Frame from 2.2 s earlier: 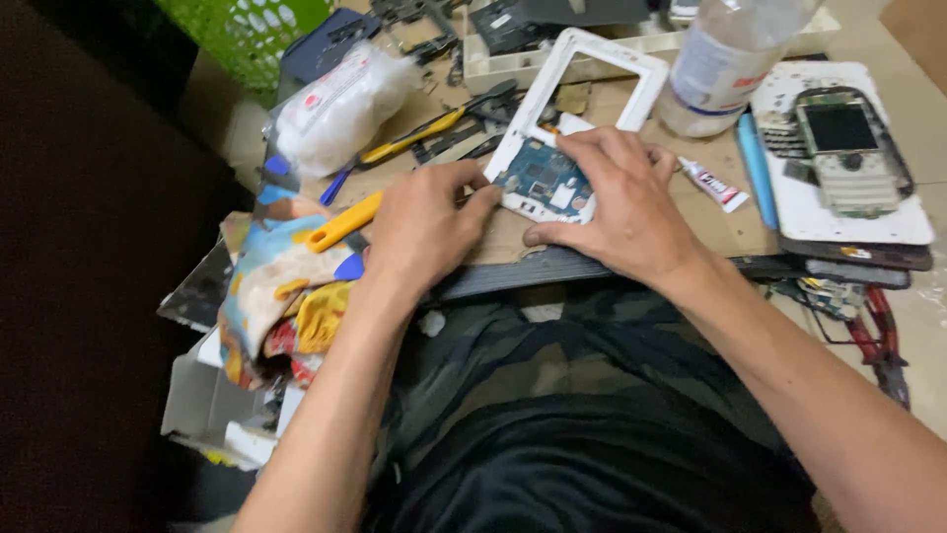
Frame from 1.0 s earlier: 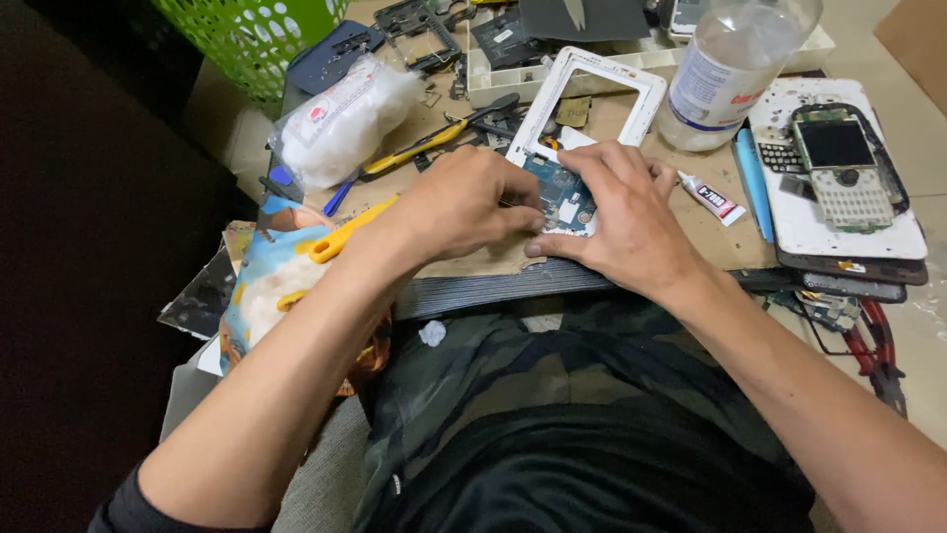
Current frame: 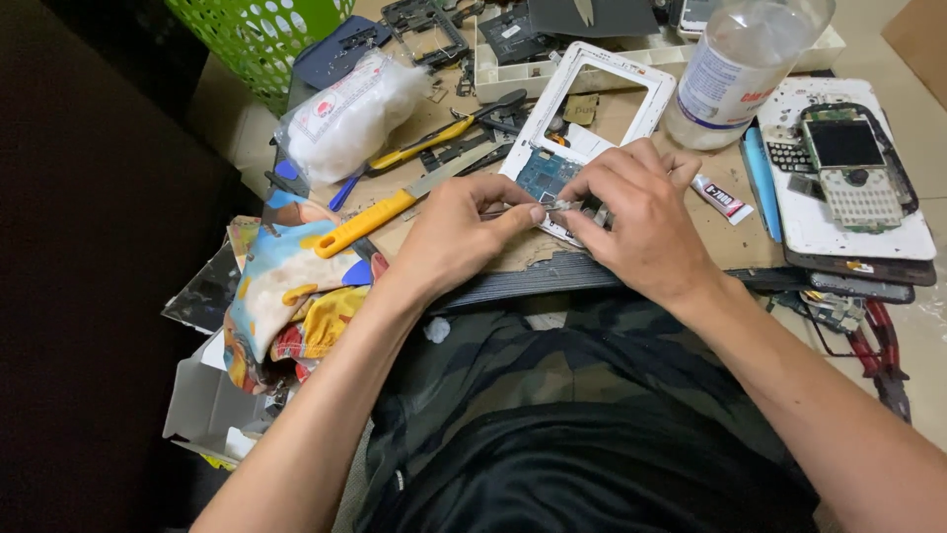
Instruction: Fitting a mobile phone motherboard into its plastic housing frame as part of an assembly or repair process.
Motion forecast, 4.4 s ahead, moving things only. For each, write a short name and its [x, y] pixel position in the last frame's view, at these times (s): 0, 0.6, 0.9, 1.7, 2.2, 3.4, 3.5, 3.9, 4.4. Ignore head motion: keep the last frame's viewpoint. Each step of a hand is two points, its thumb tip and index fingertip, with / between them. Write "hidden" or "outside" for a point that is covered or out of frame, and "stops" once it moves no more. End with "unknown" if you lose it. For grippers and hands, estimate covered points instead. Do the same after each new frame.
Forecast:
thin metal tweezers: [518, 209] [521, 209] [513, 216] [521, 213] [520, 212] [547, 192] stops
left hand: [533, 215]/[532, 217] [532, 213]/[533, 213] [532, 218]/[533, 219] [533, 215]/[535, 214] [531, 216]/[532, 214] [558, 192]/[549, 195] [558, 190]/[548, 195] [555, 187]/[548, 194] [551, 189]/[542, 200]
right hand: [564, 211]/[570, 202] [587, 173]/[593, 172] [609, 158]/[602, 153] [582, 186]/[578, 171] [584, 188]/[588, 167] [589, 179]/[603, 157] stops

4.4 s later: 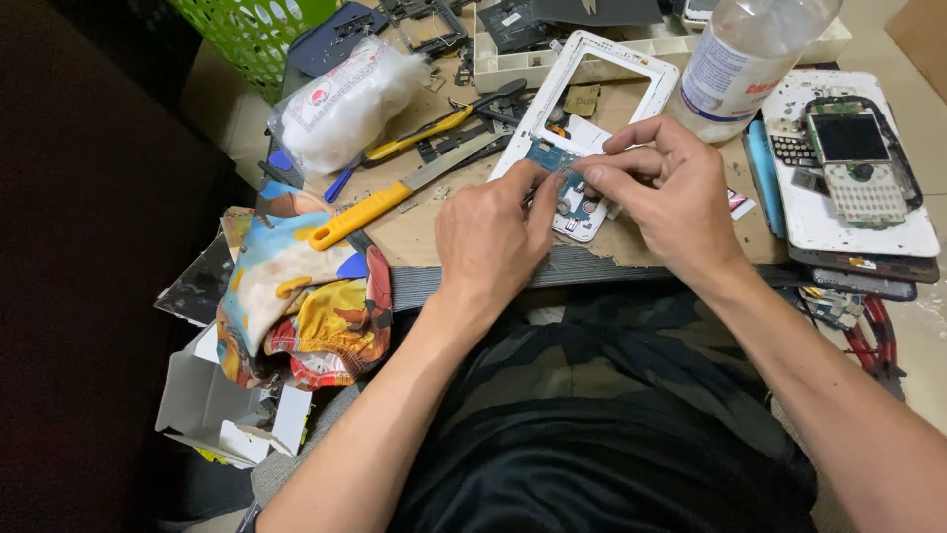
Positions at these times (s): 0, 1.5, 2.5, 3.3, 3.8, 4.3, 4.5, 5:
thin metal tweezers: [542, 184] [531, 181] [538, 181] [534, 179] [524, 179] [531, 179] [526, 179] [517, 180]
left hand: [553, 181]/[543, 192] [542, 177]/[538, 183] [553, 181]/[546, 181] [550, 181]/[543, 181] [538, 175]/[529, 182] [549, 179]/[542, 178] [541, 177]/[534, 180] [535, 167]/[538, 177]
right hand: [591, 173]/[606, 147] [587, 172]/[602, 143] [593, 174]/[606, 144] [589, 181]/[606, 147] [595, 174]/[614, 143] [595, 173]/[613, 144] [595, 172]/[615, 142] [617, 145]/[607, 144]

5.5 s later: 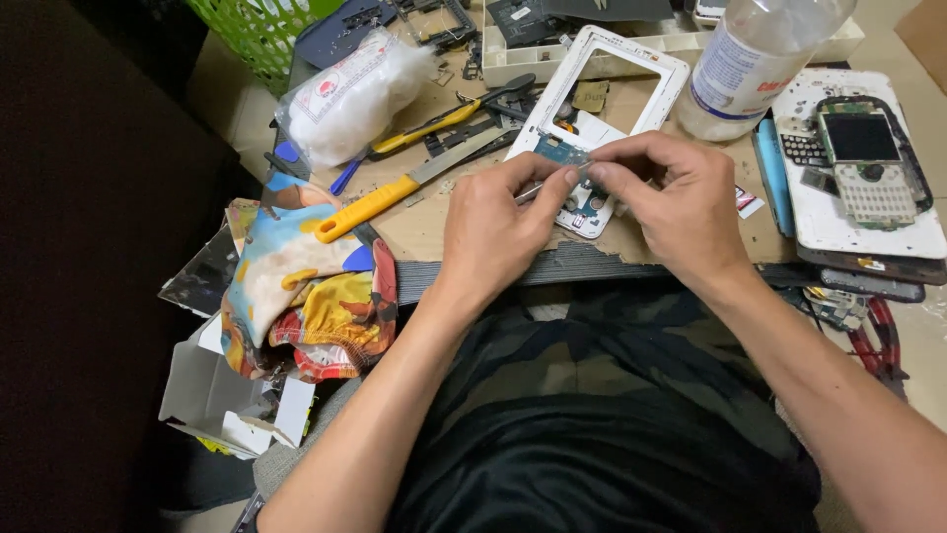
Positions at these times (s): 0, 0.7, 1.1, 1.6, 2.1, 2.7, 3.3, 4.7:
left hand: [571, 175]/[570, 179] [559, 159]/[567, 189] [565, 164]/[568, 181] [571, 175]/[575, 172] [573, 180]/[578, 173] [575, 176]/[573, 168] [575, 178]/[575, 169] [565, 174]/[571, 175]
right hand: [596, 170]/[592, 157] [603, 165]/[622, 159] [619, 161]/[635, 163] [605, 169]/[621, 175] [600, 181]/[620, 187] [612, 161]/[608, 165] [611, 169]/[597, 168] [606, 170]/[594, 171]

